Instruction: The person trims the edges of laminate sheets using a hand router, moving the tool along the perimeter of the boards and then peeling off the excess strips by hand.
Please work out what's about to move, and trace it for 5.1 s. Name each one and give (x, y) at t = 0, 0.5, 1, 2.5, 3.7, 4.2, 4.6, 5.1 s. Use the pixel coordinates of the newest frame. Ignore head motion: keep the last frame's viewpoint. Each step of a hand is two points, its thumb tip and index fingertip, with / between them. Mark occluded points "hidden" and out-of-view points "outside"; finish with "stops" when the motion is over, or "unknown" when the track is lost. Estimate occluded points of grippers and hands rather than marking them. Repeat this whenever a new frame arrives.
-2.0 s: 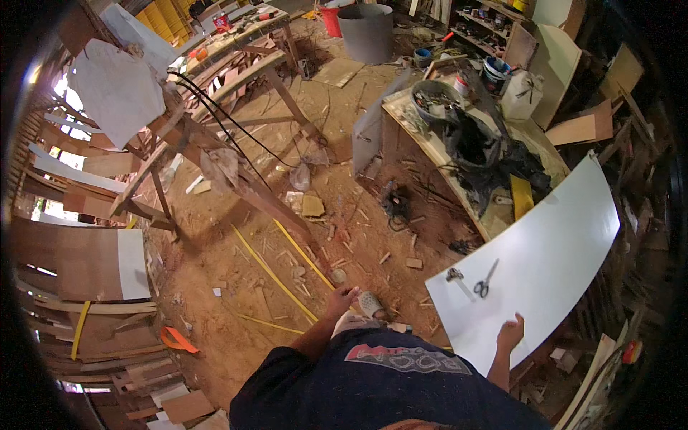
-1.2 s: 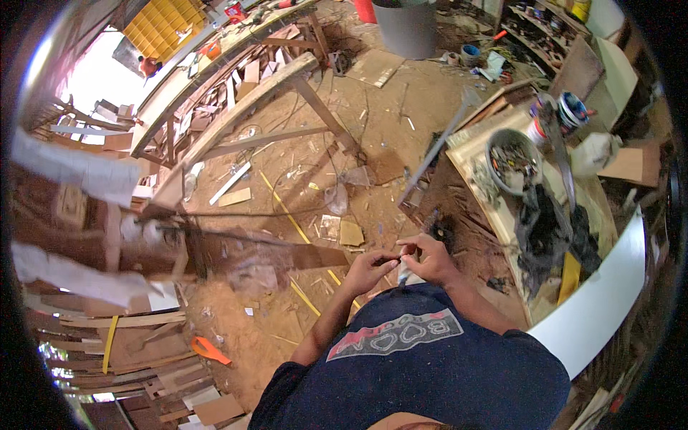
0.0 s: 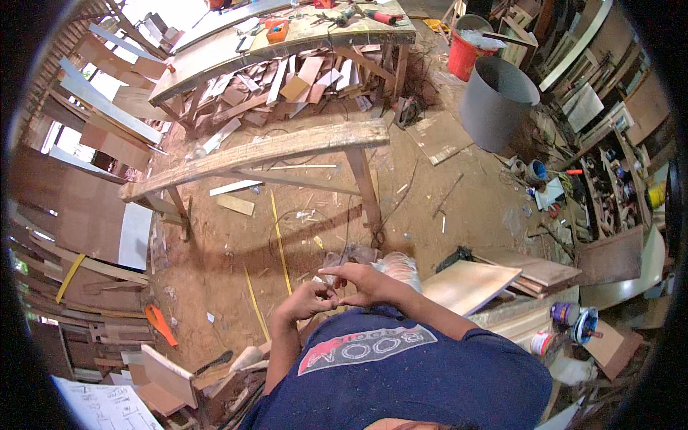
corded hand router with edge guide: (342, 17) (342, 17) (342, 17) (342, 17) (379, 10) (416, 18) (403, 17) outside
white power strip: hidden (276, 157) (276, 157) (276, 157) (276, 157) (276, 157) (276, 157) (412, 131)
left hand: (338, 304)/(335, 303) (448, 174)/(446, 178) (435, 110)/(435, 116) (375, 80)/(375, 85) outside (436, 4)/outside (397, 45)/(382, 44) (460, 158)/(460, 160)
right hand: (341, 301)/(322, 269) (465, 169)/(464, 148) (473, 98)/(470, 87) (355, 19)/(350, 14) (379, 4)/outside (422, 18)/(404, 10) (417, 13)/(401, 4) outside

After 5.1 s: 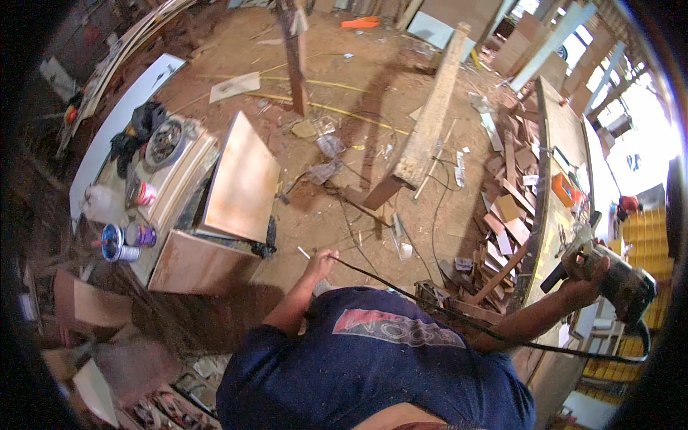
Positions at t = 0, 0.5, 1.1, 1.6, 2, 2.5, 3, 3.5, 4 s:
corded hand router with edge guide: (611, 277) (577, 232) (474, 120) (411, 64) (336, 31) (249, 13) (251, 2) (241, 12) (225, 11)
white power strip: (396, 225) (271, 244) (296, 161) (301, 157) (293, 154) hidden hidden hidden hidden
left hand: (339, 256)/(338, 262) (330, 199)/(329, 202) (285, 106)/(282, 105) (287, 118)/(287, 116) (264, 104)/(260, 106) (222, 84)/(222, 88) (218, 56)/(218, 56) (213, 87)/(213, 89) (202, 106)/(202, 111)
right hand: (600, 256)/(604, 247) (562, 224)/(555, 200) (441, 112)/(449, 96) (374, 59)/(386, 48) (307, 41)/(311, 29) (253, 33)/(245, 23) (249, 18)/(248, 17) (236, 20)/(242, 18) (222, 16)/(229, 13)

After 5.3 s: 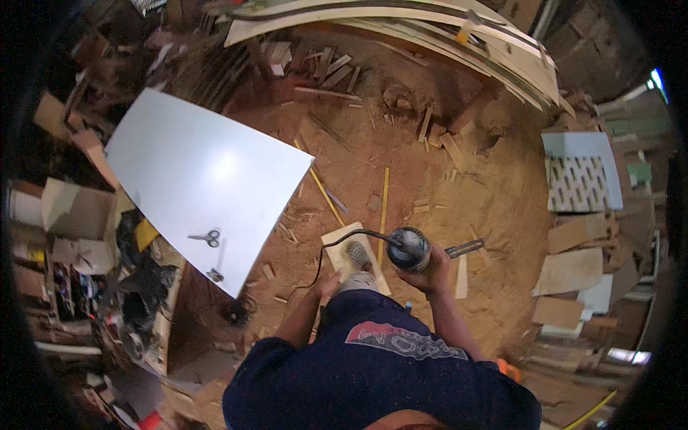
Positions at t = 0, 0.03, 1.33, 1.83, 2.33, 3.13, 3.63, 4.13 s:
corded hand router with edge guide: (410, 250) (409, 244) (364, 167) (363, 171) (363, 167) (346, 166) stops
left hand: (339, 270)/(339, 275) (352, 270)/(351, 275) (374, 190)/(369, 190) (373, 181)/(366, 170) (377, 179)/(373, 168) (371, 178)/(351, 171) (372, 225)/(368, 224) (328, 201)/(323, 201)
right hand: (398, 266)/(415, 242) (401, 261)/(416, 236) (356, 159)/(352, 145) (357, 169)/(352, 159) (353, 162)/(347, 156) (331, 175)/(336, 154) (332, 177)/(337, 153) (330, 181)/(334, 156)

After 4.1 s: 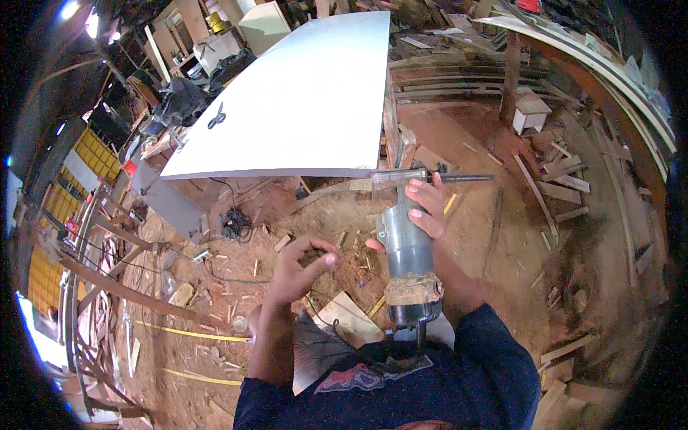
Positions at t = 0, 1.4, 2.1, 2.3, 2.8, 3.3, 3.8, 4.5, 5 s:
corded hand router with edge guide: (410, 250) (376, 252) (374, 251) (375, 249) (370, 250) (433, 263) (409, 277) (421, 258) (379, 256)
left hand: (334, 261)/(332, 254) (286, 157)/(291, 156) (289, 157)/(292, 153) (290, 157)/(294, 153) (288, 157)/(293, 155) (287, 176)/(299, 186) (336, 218)/(324, 220) (286, 183)/(294, 190) (273, 158)/(281, 163)
right hand: (366, 243)/(414, 216) (345, 235)/(380, 219) (342, 233)/(382, 216) (341, 231)/(382, 216) (336, 229)/(377, 212) (402, 239)/(449, 230) (406, 250)/(406, 259) (390, 240)/(433, 222) (345, 239)/(384, 221)

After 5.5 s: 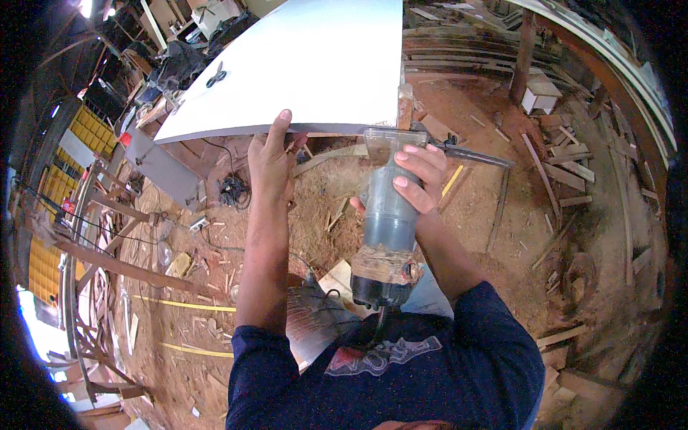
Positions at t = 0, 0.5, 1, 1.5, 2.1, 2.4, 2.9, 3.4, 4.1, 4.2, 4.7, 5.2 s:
corded hand router with edge guide: (390, 220) (390, 219) (387, 215) (409, 241) (384, 223) (386, 219) (438, 228) (479, 225) (420, 212) (417, 205) (401, 207) (368, 207)
left hand: (285, 111)/(290, 116) (285, 112)/(294, 118) (286, 110)/(293, 118) (279, 112)/(286, 116) (278, 112)/(285, 116) (279, 114)/(287, 116) (278, 119)/(295, 129) (398, 119)/(394, 122) (247, 135)/(250, 128) stops
right hand: (356, 199)/(401, 182) (356, 198)/(401, 181) (349, 189)/(400, 169) (374, 220)/(421, 206) (360, 200)/(391, 187) (355, 197)/(392, 183) (398, 200)/(459, 188) (454, 193)/(504, 187) (417, 206)/(389, 168) (417, 202)/(383, 164) (413, 206)/(374, 163) (381, 203)/(342, 163)

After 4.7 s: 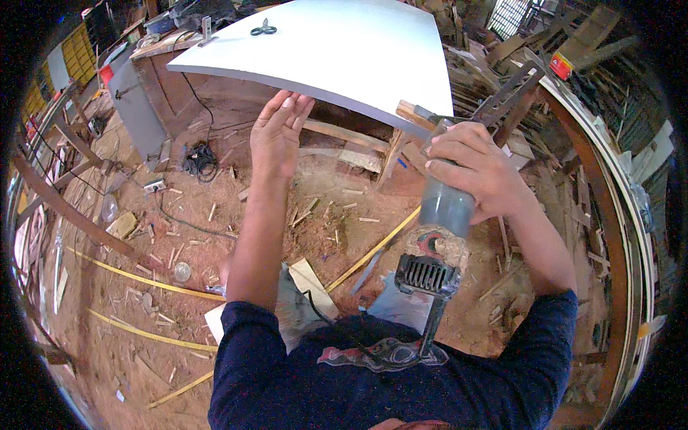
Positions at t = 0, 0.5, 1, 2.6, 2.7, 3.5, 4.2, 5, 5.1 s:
corded hand router with edge guide: (444, 211) (418, 204) (381, 189) (308, 161) (303, 158) (227, 136) (169, 117) (217, 81) (261, 72)
left hand: (286, 101)/(288, 93) (290, 101)/(292, 92) (293, 100)/(295, 92) (207, 61)/(197, 52) (208, 62)/(199, 52) (209, 60)/(198, 49) (216, 66)/(202, 52) (197, 70)/(175, 52) (192, 69)/(173, 49)
right hand: (450, 213)/(434, 168) (426, 204)/(410, 158) (395, 183)/(371, 139) (321, 146)/(304, 116) (314, 141)/(296, 114) (249, 124)/(220, 95) (186, 102)/(167, 88) (233, 67)/(209, 37) (273, 58)/(250, 25)

